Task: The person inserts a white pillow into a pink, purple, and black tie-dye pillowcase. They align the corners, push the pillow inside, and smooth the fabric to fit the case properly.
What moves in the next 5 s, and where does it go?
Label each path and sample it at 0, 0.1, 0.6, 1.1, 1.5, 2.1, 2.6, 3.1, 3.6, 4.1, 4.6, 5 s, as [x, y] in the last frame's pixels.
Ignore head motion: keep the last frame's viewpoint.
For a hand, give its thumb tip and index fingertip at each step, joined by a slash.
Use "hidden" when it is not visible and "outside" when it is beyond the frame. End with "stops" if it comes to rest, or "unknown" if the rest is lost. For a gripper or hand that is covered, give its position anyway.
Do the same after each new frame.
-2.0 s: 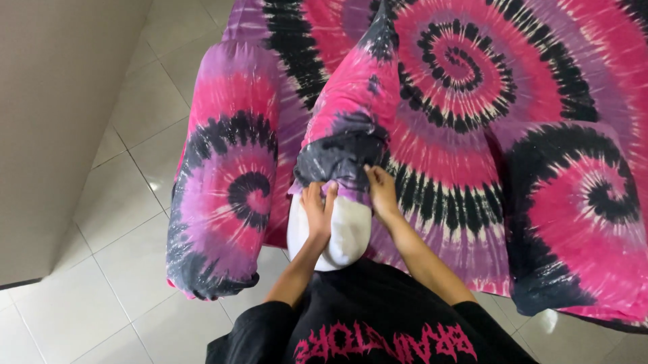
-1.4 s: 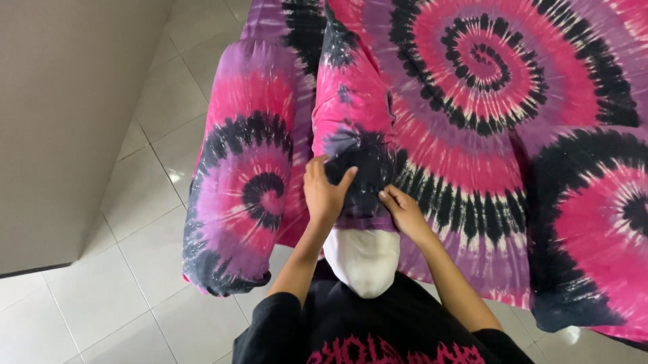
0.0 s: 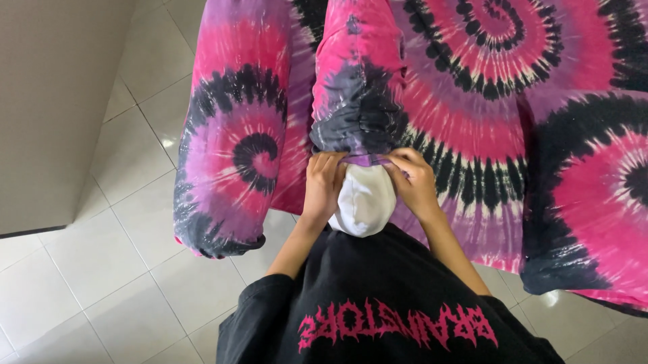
white pillow: [362, 199] [362, 204] [369, 199] [355, 201] [324, 189] [303, 202] [307, 187] [300, 174] [336, 199] [344, 224] [363, 225] [359, 221]
pink, purple and black tie-dye pillowcase: [359, 76] [359, 78] [372, 90] [350, 85] [335, 93] [333, 96] [343, 98] [353, 105] [366, 113] [370, 125] [380, 115] [375, 113]
left hand: [346, 166]/[347, 156] [347, 166]/[349, 167] [361, 200]/[354, 186] [363, 218]/[350, 166] [336, 193]/[310, 153] [316, 196]/[297, 204] [333, 199]/[331, 199] [374, 187]/[376, 182] [395, 218]/[399, 206] [313, 181]/[289, 190] [358, 195]/[352, 210] [363, 197]/[360, 192]
right hand: [383, 166]/[379, 159] [383, 174]/[378, 174] [398, 199]/[394, 190] [376, 192]/[379, 198] [353, 216]/[354, 199] [374, 188]/[373, 190] [389, 180]/[392, 178] [390, 217]/[402, 225] [456, 208]/[460, 213] [445, 232]/[457, 241] [369, 201]/[371, 189] [367, 204]/[369, 197]

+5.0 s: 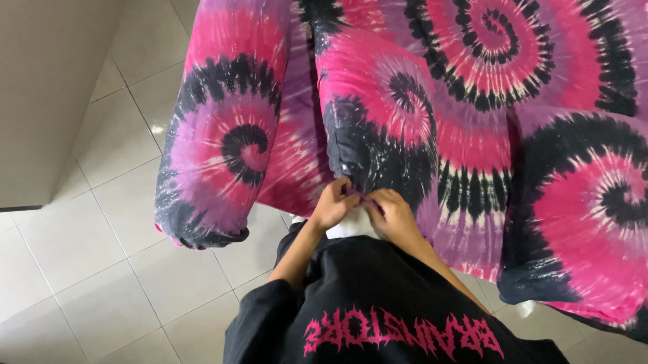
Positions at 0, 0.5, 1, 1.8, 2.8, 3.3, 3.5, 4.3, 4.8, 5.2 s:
white pillow: [353, 223] [371, 201] [365, 216] [408, 219] [385, 221] [342, 217] [347, 214] [411, 226] [382, 225] [388, 228]
pink, purple and black tie-dye pillowcase: [378, 116] [372, 108] [359, 108] [367, 102] [404, 118] [399, 116] [401, 110] [419, 130] [420, 142] [421, 143]
left hand: [359, 200]/[355, 194] [372, 213]/[330, 172] [347, 186]/[340, 160] [421, 191]/[417, 160] [364, 197]/[359, 179] [404, 198]/[391, 173] [402, 193]/[392, 164] [417, 239]/[425, 193] [358, 195]/[354, 193] [353, 203]/[341, 185]
right hand: [363, 207]/[366, 200] [377, 159]/[373, 170] [369, 207]/[374, 194] [456, 195]/[455, 189] [442, 202]/[452, 187] [399, 228]/[413, 242] [403, 212]/[420, 221] [446, 218]/[456, 211] [415, 233]/[423, 213] [405, 203]/[398, 196]

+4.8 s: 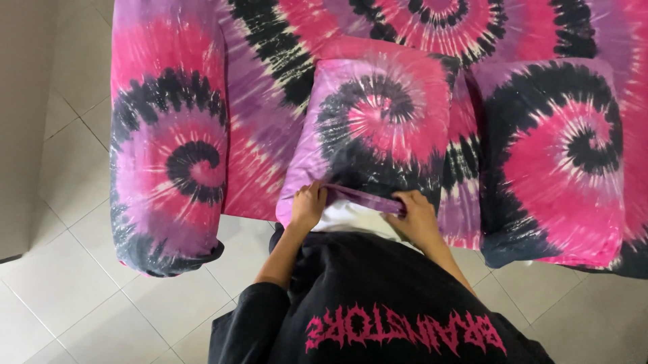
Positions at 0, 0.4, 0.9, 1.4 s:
white pillow: [354, 218] [359, 221] [358, 231] hidden
left hand: [326, 192]/[322, 191] [320, 203]/[304, 187] [294, 188]/[297, 187] [313, 169]/[337, 172]
right hand: [389, 220]/[394, 198] [372, 192]/[364, 187] [358, 216]/[357, 212] [342, 226]/[332, 218]

